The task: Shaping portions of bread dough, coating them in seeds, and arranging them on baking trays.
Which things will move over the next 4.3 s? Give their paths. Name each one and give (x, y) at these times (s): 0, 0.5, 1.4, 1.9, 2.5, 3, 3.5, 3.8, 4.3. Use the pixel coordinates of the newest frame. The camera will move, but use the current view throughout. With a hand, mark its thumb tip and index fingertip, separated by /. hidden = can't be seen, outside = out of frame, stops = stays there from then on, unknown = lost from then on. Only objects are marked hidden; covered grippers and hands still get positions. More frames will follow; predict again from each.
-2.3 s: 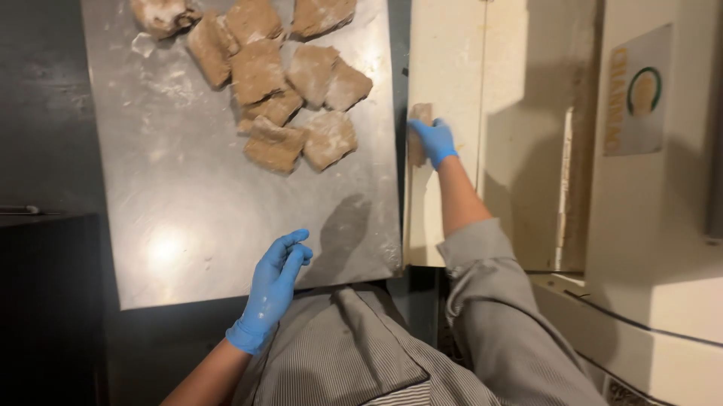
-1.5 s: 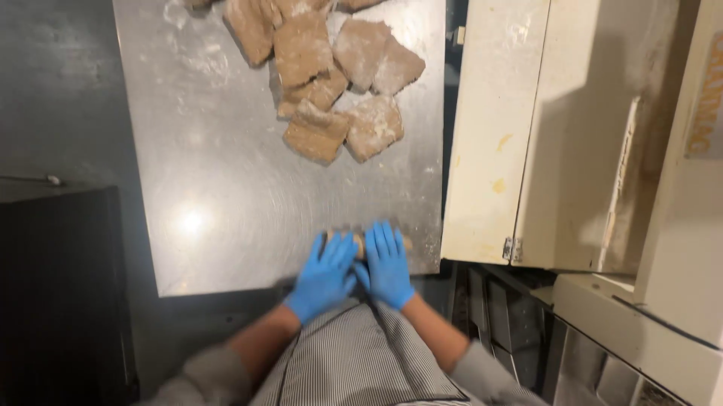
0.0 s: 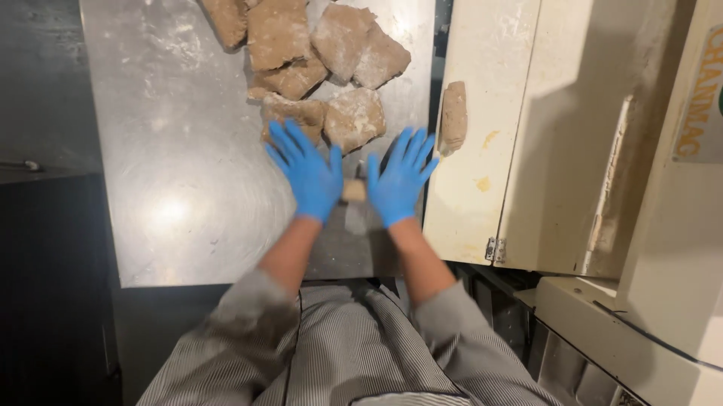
brown dough roll: (354, 191) (350, 212) (344, 244) (366, 207) outside outside outside outside (631, 382)
left hand: (341, 155)/(292, 130) (342, 214)/(310, 164) (306, 287)/(332, 250) (364, 222)/(374, 190) (533, 400)/outside outside outside outside (624, 383)/(634, 384)
right hand: (370, 167)/(408, 141) (360, 219)/(393, 176) (358, 274)/(366, 233) (472, 296)/(516, 262) outside outside outside outside outside

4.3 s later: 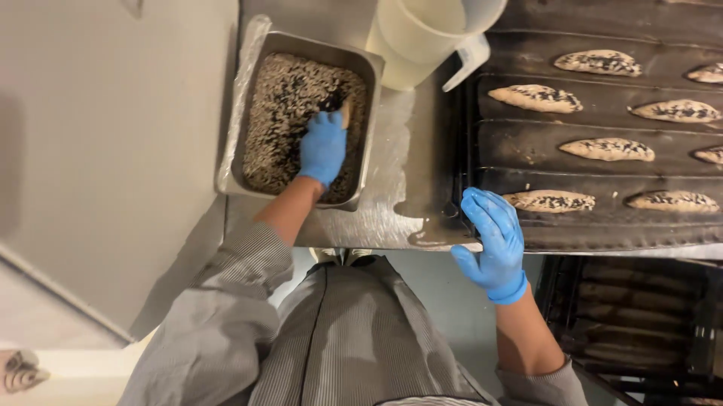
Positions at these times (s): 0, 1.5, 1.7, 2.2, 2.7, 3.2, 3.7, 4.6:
brown dough roll: (336, 126) (541, 6) (540, 7) (529, 5) hidden hidden hidden hidden
left hand: (339, 133)/(336, 124) (513, 4)/outside outside (529, 112)/(526, 74) outside outside outside outside
right hand: (450, 244)/(469, 203) (556, 18)/outside (555, 20)/outside (528, 33)/outside (340, 283)/(326, 276) (47, 352)/(50, 334) outside outside

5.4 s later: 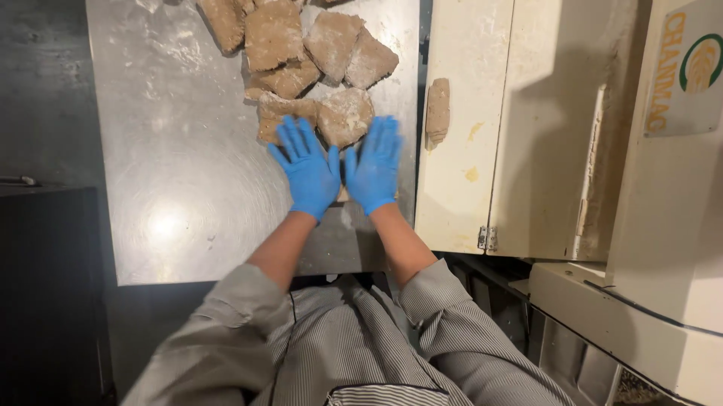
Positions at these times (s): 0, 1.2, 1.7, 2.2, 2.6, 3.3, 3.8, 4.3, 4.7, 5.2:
brown dough roll: (342, 194) (348, 205) (348, 205) (346, 209) (287, 224) (290, 215) (289, 232) (289, 249) (288, 217) (308, 226)
stainless steel table: (260, 118) (257, 121) (262, 111) (204, 144) stops
cream hinged machine flap: (463, 115) (466, 114) (458, 120) (429, 143) (413, 148) stops
left hand: (336, 155)/(303, 126) (114, 173)/(121, 193) (131, 171)/(135, 183) (345, 220)/(360, 194) (295, 220)/(291, 190) (282, 191)/(250, 158) (285, 241)/(257, 196) (275, 272)/(266, 235) (281, 228)/(275, 191) (302, 237)/(317, 211)
right hand: (348, 156)/(377, 127) (418, 165)/(429, 179) (452, 182)/(459, 194) (423, 195)/(432, 211) (370, 187)/(390, 192) (300, 188)/(332, 160) (299, 238)/(322, 201) (299, 269)/(317, 232) (303, 213)/(322, 180) (309, 268)/(341, 232)

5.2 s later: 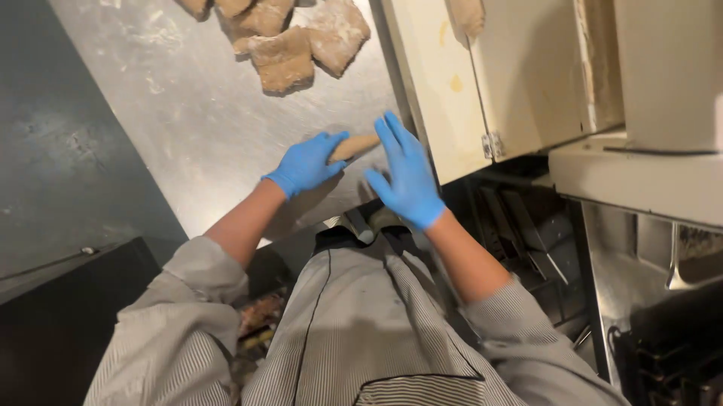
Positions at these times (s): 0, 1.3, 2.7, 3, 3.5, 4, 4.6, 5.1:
brown dough roll: (348, 148) (690, 280) (711, 200) (706, 204) outside outside outside hidden
left hand: (345, 166)/(349, 138) (700, 248)/(708, 266) (711, 207)/outside outside outside outside outside (606, 353)/(591, 335)
right hand: (367, 176)/(383, 126) outside outside outside outside outside outside outside

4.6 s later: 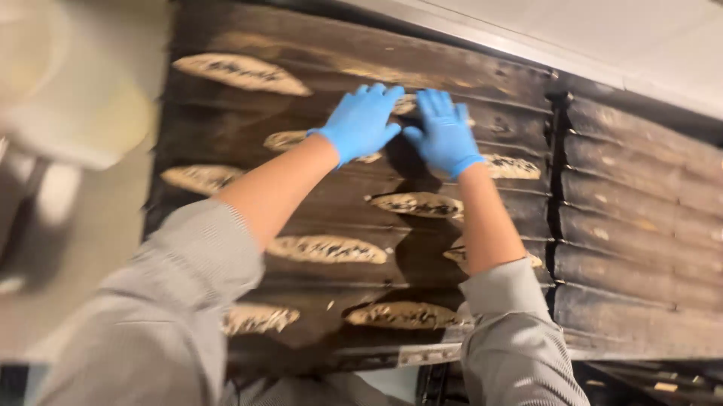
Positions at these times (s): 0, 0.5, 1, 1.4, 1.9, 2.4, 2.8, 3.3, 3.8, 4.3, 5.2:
left hand: (389, 131)/(392, 96) outside outside outside outside outside outside outside outside outside outside
right hand: (407, 131)/(418, 93) (3, 359)/outside outside outside outside outside outside outside outside outside outside

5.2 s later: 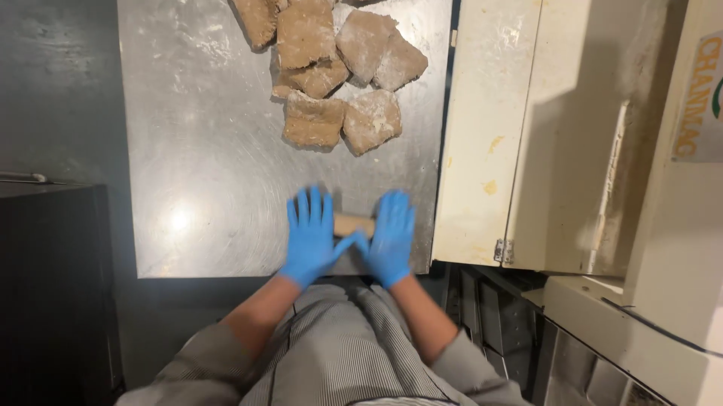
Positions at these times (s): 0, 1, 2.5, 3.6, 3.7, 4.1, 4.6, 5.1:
brown dough roll: (352, 227) (353, 233) outside outside (678, 404) (639, 386) outside outside
left hand: (350, 238)/(322, 196) (333, 239)/(328, 198) outside outside/(700, 395) outside/(694, 395) (637, 384)/(657, 386) outside outside
right hand: (358, 228)/(393, 197) (364, 242)/(390, 204) outside outside outside outside outside outside

